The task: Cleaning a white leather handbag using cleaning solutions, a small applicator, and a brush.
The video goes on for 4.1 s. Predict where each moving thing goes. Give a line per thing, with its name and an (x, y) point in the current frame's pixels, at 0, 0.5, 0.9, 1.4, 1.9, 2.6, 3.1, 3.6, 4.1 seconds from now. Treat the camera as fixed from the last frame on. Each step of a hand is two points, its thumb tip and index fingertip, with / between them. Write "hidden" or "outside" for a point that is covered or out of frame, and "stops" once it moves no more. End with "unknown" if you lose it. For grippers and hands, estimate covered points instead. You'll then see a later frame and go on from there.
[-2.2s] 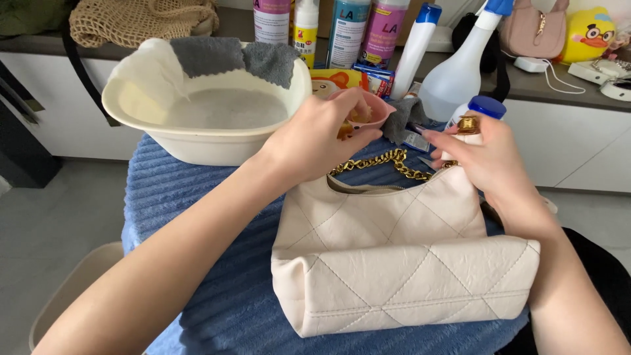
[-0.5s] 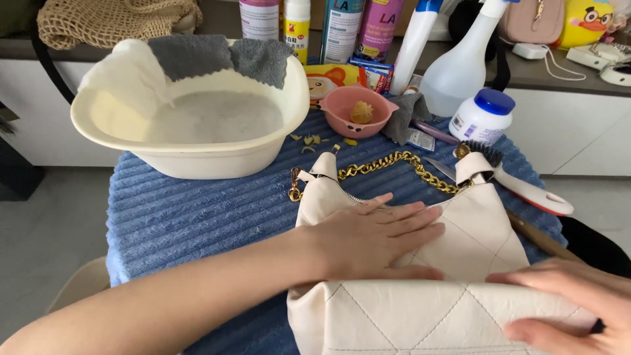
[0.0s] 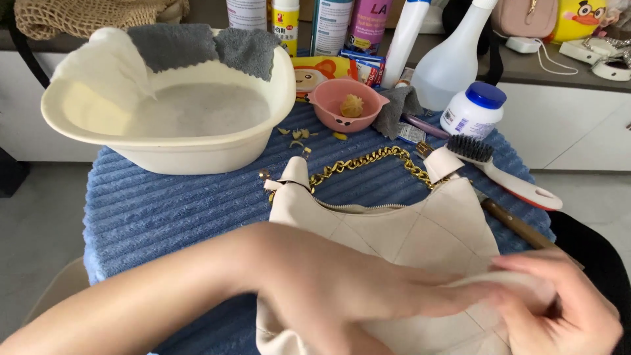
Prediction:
white quilted leather handbag: (394, 271) (399, 281) (396, 284) (390, 268) (398, 287) (403, 285) (396, 283) (404, 288) (392, 283)
left hand: outside/(503, 296) (391, 338)/(437, 326) outside outside/(510, 333) outside/(363, 268) (308, 275)/(319, 207) outside/(347, 284) (363, 354)/(363, 288) outside/(327, 283)
right hand: (484, 278)/(499, 260) (495, 268)/(495, 254) (495, 271)/(496, 252) (529, 263)/(495, 254) (531, 266)/(493, 252) (549, 275)/(520, 277) (535, 262)/(515, 282) (552, 273)/(539, 306) (550, 273)/(536, 305)

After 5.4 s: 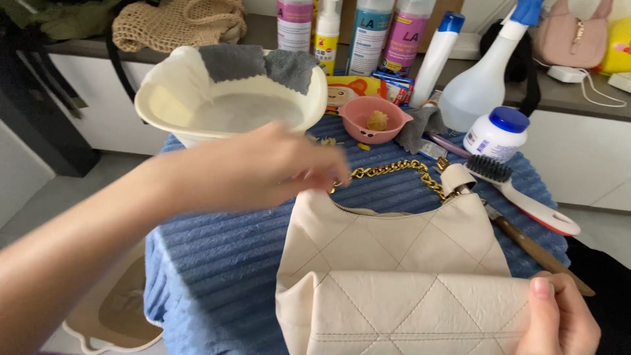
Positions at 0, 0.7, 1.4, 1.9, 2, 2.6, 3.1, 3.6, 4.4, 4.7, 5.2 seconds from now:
white quilted leather handbag: (399, 276) (400, 272) (399, 272) (407, 280) (401, 280) (389, 278) (394, 290) (394, 284) (396, 285) stops
left hand: (322, 183)/(340, 188) (336, 131)/(372, 129) (329, 150)/(371, 139) outside/(374, 267) outside/(363, 272) (377, 320)/(324, 313) (339, 323)/(352, 320) (340, 322)/(351, 319) (351, 324)/(348, 315) (362, 327)/(351, 311) (364, 324)/(346, 312)
right hand: (538, 282)/(524, 307) (538, 278)/(522, 302) (536, 278)/(524, 302) (497, 294)/(488, 283) (473, 298)/(476, 291) (395, 313)/(421, 291) (414, 296)/(359, 272) (395, 263)/(361, 239) (410, 277)/(364, 251) (418, 237)/(490, 236) (335, 233)/(376, 248)

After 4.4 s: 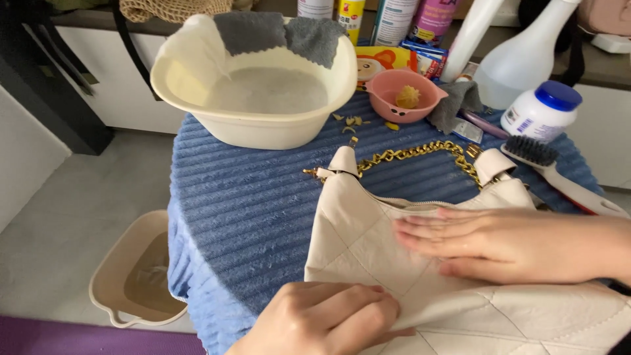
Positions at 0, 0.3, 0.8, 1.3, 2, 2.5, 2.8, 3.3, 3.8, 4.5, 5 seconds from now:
white quilted leather handbag: (434, 281) (443, 284) (440, 280) (432, 280) (445, 283) (437, 278) (429, 277) (450, 269) (441, 276) (446, 245) (439, 238)
left hand: (390, 324)/(386, 314) (402, 328)/(390, 311) (404, 325)/(384, 312) (409, 323)/(384, 309) (413, 325)/(387, 311) (413, 321)/(382, 301) (396, 288)/(378, 288) (374, 272)/(361, 284) outside/(359, 287) outside/(369, 312) (399, 347)/(351, 254)
right hand: (445, 271)/(394, 241) (454, 227)/(539, 229) (366, 224)/(409, 239) (484, 258)/(430, 250) (530, 268)/(468, 225) (563, 293)/(505, 255) (481, 273)/(511, 277) outside/(384, 268) (520, 323)/(611, 276) (567, 337)/(597, 285) (527, 290)/(587, 246)

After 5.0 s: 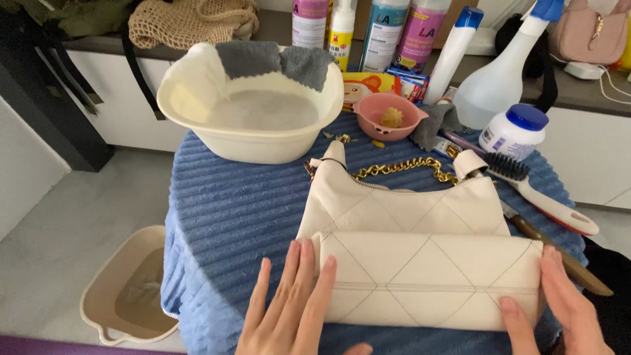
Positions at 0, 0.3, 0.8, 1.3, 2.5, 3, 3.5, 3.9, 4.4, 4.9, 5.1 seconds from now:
white quilted leather handbag: (414, 245) (411, 243) (413, 252) (416, 243) (413, 252) (406, 249) (398, 241) (397, 242) (410, 255) (410, 253) (412, 249)
left hand: (372, 343)/(331, 258) (322, 312)/(339, 262) (314, 309)/(339, 296) (348, 312)/(331, 249) (314, 340)/(328, 297) (311, 344)/(324, 308) (357, 295)/(334, 220) (353, 297)/(332, 233) (342, 309)/(339, 247) (369, 168)/(334, 143) (346, 168)/(341, 164)
right hand: (498, 295)/(549, 253) (504, 322)/(551, 266) (524, 344)/(538, 300) (499, 294)/(544, 245) (528, 335)/(551, 298) (551, 316)/(558, 334) (398, 271)/(432, 210) (387, 315)/(385, 231) (511, 307)/(512, 254) (441, 169)/(460, 167) (434, 172)/(450, 162)

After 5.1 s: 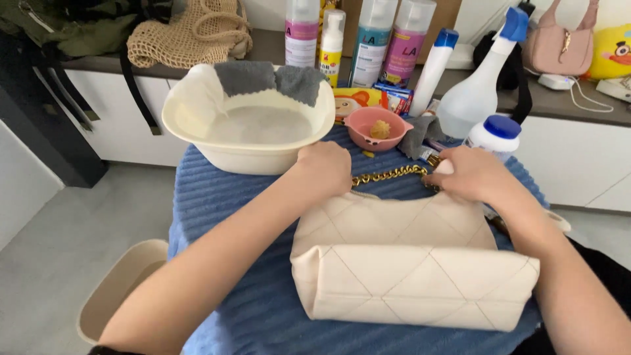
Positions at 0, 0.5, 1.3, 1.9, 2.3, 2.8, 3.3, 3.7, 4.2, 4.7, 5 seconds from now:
white quilted leather handbag: (406, 251) (424, 251) (427, 205) (425, 212) (423, 213) (421, 213) (409, 201) (409, 206) (408, 206) (402, 204) (400, 202)
left hand: (342, 177)/(338, 174) (392, 139)/(390, 122) (409, 98)/(396, 78) (374, 99)/(403, 83) (395, 168)/(402, 142) (378, 94)/(367, 112) (359, 72)/(354, 92) (360, 79)/(355, 95) (359, 79)/(356, 99) (364, 85)/(362, 104) (364, 85)/(361, 103)
right hand: (424, 179)/(438, 169) (478, 126)/(467, 129) (584, 113)/(588, 112) (629, 138)/(603, 99) (576, 136)/(578, 105) (615, 136)/(609, 159) (426, 211)/(512, 164) (408, 209)/(470, 154) (422, 198)/(476, 155) (455, 125)/(461, 91) (437, 118)/(422, 122)

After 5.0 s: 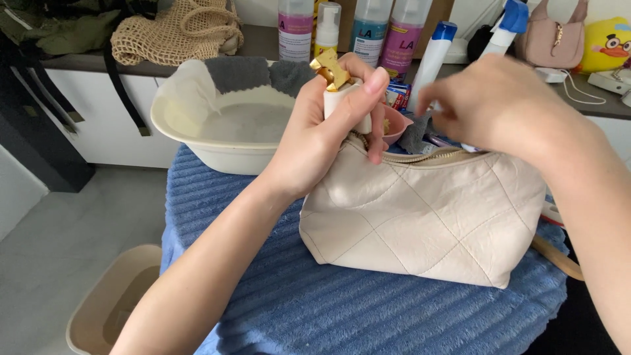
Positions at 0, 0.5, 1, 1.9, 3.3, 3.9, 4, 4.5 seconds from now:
white quilted leather handbag: (422, 212) (410, 215) (420, 211) (441, 215) (412, 238) (401, 258) (400, 250) (399, 252)
left hand: (380, 80)/(373, 101) (391, 93)/(375, 93) (381, 198)/(357, 112) (350, 211)/(316, 177) (321, 259)/(314, 187) (316, 267)/(325, 206) (315, 268)/(325, 207) (309, 256)/(318, 206)
right hand: (444, 115)/(427, 120) (398, 192)/(399, 165) (455, 208)/(467, 161) (535, 224)/(530, 210) outside/(360, 296) (384, 252)/(387, 210) (383, 313)/(365, 260) (384, 233)/(373, 190)

